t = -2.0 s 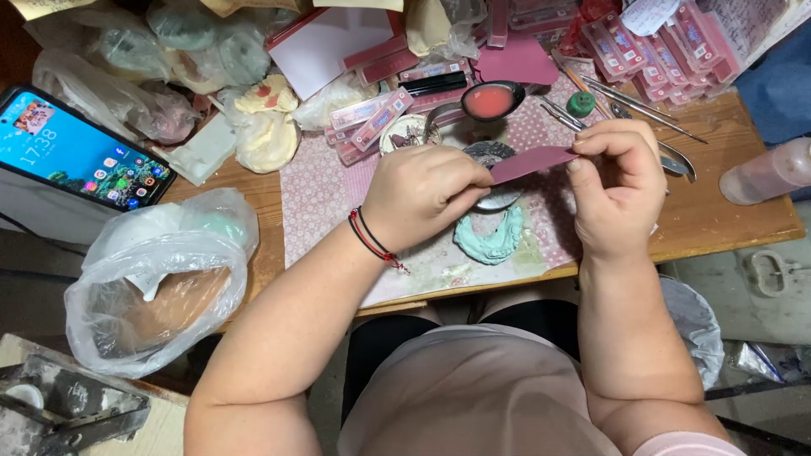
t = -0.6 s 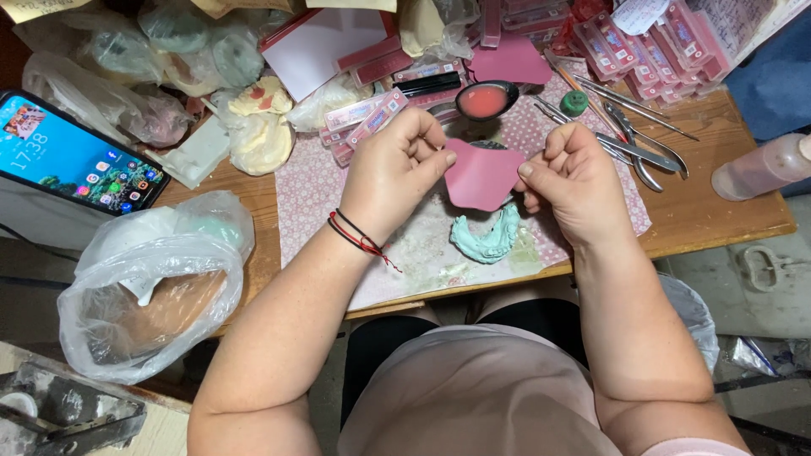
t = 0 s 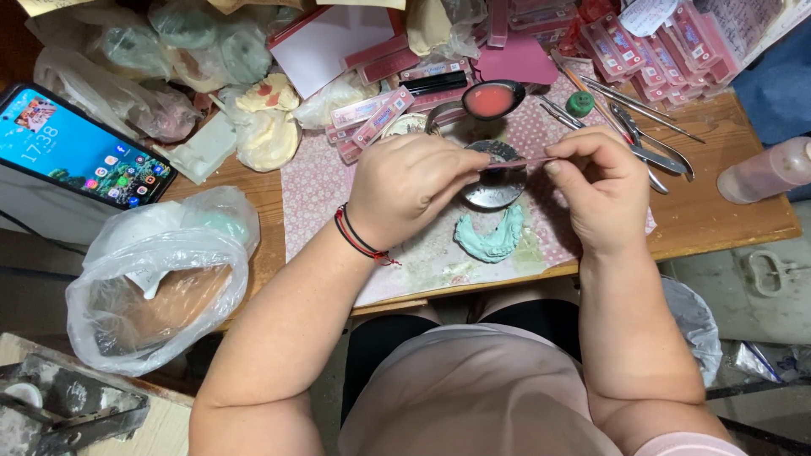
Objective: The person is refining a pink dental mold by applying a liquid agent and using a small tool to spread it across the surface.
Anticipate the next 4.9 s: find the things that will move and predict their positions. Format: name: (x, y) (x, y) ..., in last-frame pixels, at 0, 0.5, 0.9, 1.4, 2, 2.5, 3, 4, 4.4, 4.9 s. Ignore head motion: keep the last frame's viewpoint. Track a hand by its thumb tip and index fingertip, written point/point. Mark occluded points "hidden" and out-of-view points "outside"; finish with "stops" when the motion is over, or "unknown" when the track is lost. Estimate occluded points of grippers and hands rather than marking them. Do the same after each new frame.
pink wax sheet: (517, 162) (511, 148) (483, 147) (491, 164) (486, 156) (489, 177) (486, 181) (510, 161) (517, 156) (485, 148)
left hand: (481, 170)/(490, 157) (472, 161)/(465, 163) (453, 147)/(441, 157) (460, 157)/(459, 156) (452, 150)/(452, 150) (455, 158)/(459, 149) (448, 159)/(448, 138) (468, 164)/(474, 152) (474, 167)/(473, 170) (452, 146)/(440, 158)
right hand: (545, 159)/(553, 150) (549, 155)/(552, 153) (518, 171)/(517, 165) (524, 186)/(528, 175) (520, 175)/(526, 166) (530, 184)/(537, 171) (521, 167)/(545, 146) (539, 163)/(551, 155) (557, 154)/(568, 153) (524, 170)/(524, 162)

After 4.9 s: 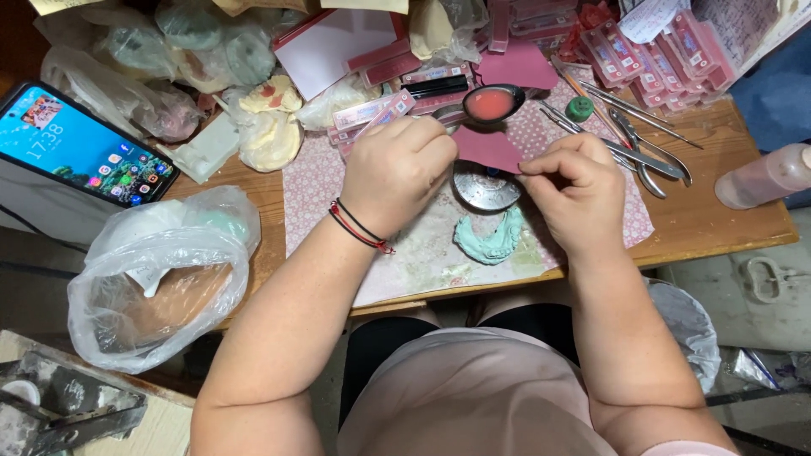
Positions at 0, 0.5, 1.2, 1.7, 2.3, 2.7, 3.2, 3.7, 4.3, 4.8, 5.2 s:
pink wax sheet: (485, 149) (484, 160) (505, 166) (483, 151) (514, 150) (508, 163) (494, 168) (484, 184) (493, 153) (523, 162) (514, 158)
left hand: (453, 147)/(440, 159) (447, 148)/(441, 148) (459, 164)/(450, 166) (442, 150)/(432, 155) (477, 160)/(467, 166) (473, 168)/(467, 175) (455, 162)/(456, 166) (447, 160)/(450, 148) (461, 148)/(478, 125) (475, 170)/(479, 172) (465, 169)/(457, 173)
right hand: (524, 172)/(523, 164) (513, 186)/(516, 175) (546, 170)/(557, 166) (525, 171)/(522, 169) (568, 151)/(563, 146) (560, 161)/(560, 156) (530, 175)/(541, 168) (518, 169)/(544, 153) (539, 160)/(546, 148) (567, 152)/(577, 148) (558, 154)/(563, 153)

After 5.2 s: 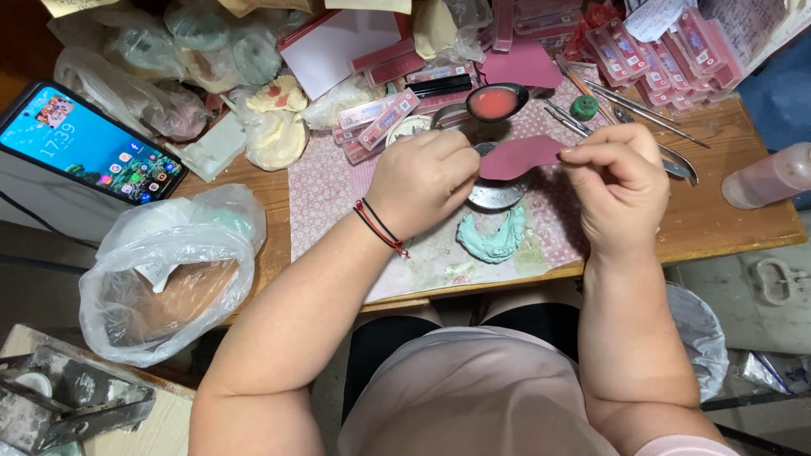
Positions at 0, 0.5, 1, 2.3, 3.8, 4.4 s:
pink wax sheet: (520, 157) (491, 154) (495, 165) (507, 241) (508, 259) (507, 262)
left hand: (470, 168)/(462, 173) (456, 153)/(442, 156) (450, 157)/(448, 164) (469, 236)/(474, 242) (489, 239)/(476, 227) (487, 242)/(480, 243)
right hand: (564, 153)/(569, 153) (528, 174)/(532, 167) (539, 176)/(546, 165) (534, 209)/(557, 197) (524, 219)/(545, 204) (522, 232)/(529, 216)

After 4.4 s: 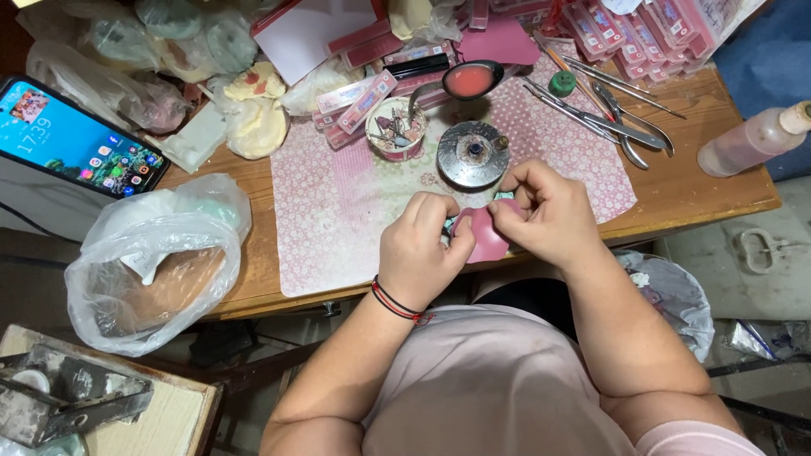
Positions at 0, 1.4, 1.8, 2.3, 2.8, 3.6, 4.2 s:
pink wax sheet: (482, 234) (478, 233) (446, 238) (432, 236) (414, 228) (415, 222) (409, 226)
mint green dental cast: (452, 227) (452, 227) (416, 211) hidden hidden hidden hidden
flat steel scalpel: (625, 130) (625, 130) (625, 130) (625, 130) (625, 130) (608, 116) (559, 159)
left hand: (461, 216)/(454, 216) (453, 212)/(450, 210) (434, 210)/(428, 190) (438, 214)/(436, 185) (429, 211)/(426, 178) (401, 187)/(387, 178) (402, 218)/(379, 195)
right hand: (497, 205)/(504, 190) (489, 209)/(502, 189) (473, 265)/(482, 199) (467, 260)/(479, 232) (432, 264)/(451, 255) (628, 128)/(625, 107) (554, 190)/(554, 184)

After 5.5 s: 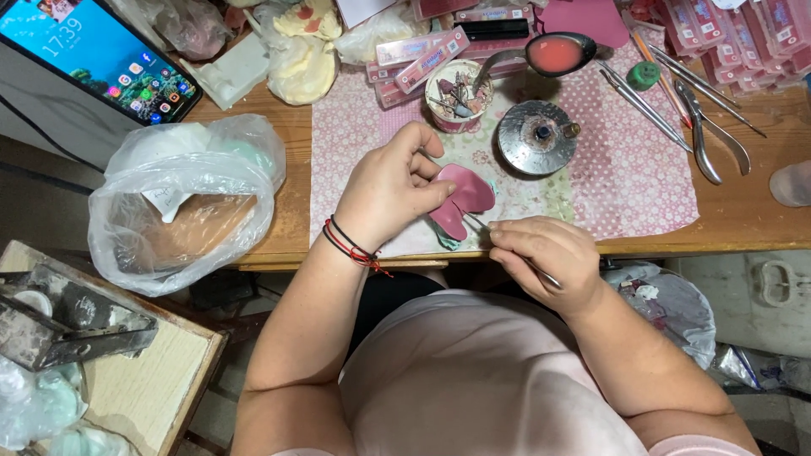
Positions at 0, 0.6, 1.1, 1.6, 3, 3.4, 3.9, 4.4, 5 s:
flat steel scalpel: (513, 251) (518, 244) (525, 245) (521, 244) (520, 236) (528, 240) (526, 241) (538, 248) (691, 164)
left hand: (445, 191)/(439, 155) (453, 193)/(441, 157) (451, 193)/(439, 157) (451, 192)/(437, 156) (449, 190)/(434, 159) (451, 191)/(434, 160) (451, 193)/(434, 160) (449, 193)/(434, 160) (455, 193)/(451, 180)
right hand: (492, 247)/(491, 237) (498, 240)/(499, 234) (503, 240)/(502, 239) (502, 240)/(501, 245) (501, 231)/(495, 224) (510, 237)/(503, 233) (509, 238)/(503, 240) (529, 245)/(523, 247) (670, 236)/(692, 155)

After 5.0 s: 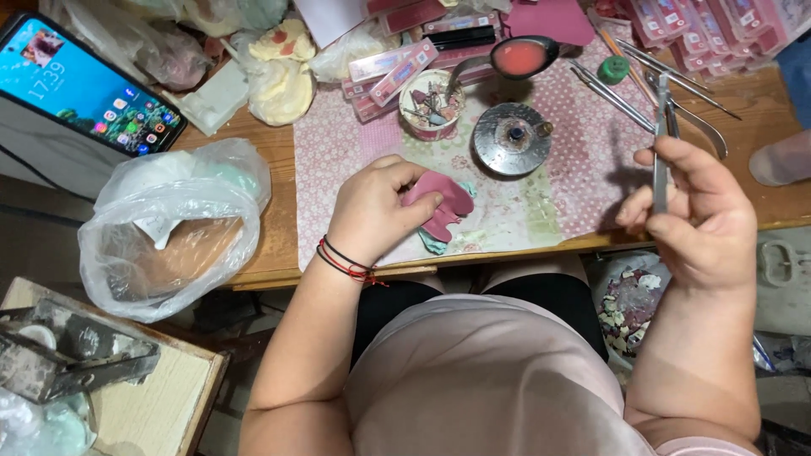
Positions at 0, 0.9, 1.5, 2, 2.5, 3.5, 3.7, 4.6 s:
pink wax sheet: (440, 203) (448, 208) (451, 220) (461, 227) (465, 230) (465, 242) (464, 240) (457, 240)
mint green dental cast: (437, 237) (464, 216) (470, 216) (478, 232) (475, 247) (474, 250) (476, 267) (470, 248)
flat steel scalpel: (660, 152) (634, 173) stops
left hand: (436, 198)/(432, 186) (449, 199)/(437, 186) (451, 208)/(444, 181) (444, 221)/(434, 201) (468, 273)/(475, 239) (478, 281)/(485, 276) (476, 285)/(489, 277) (468, 260)/(478, 259)
right hand: (650, 224)/(664, 143) (473, 200)/(485, 207) (469, 203)/(478, 177) (482, 209)/(498, 189) (483, 213)/(501, 188) (475, 226)/(479, 194) stops

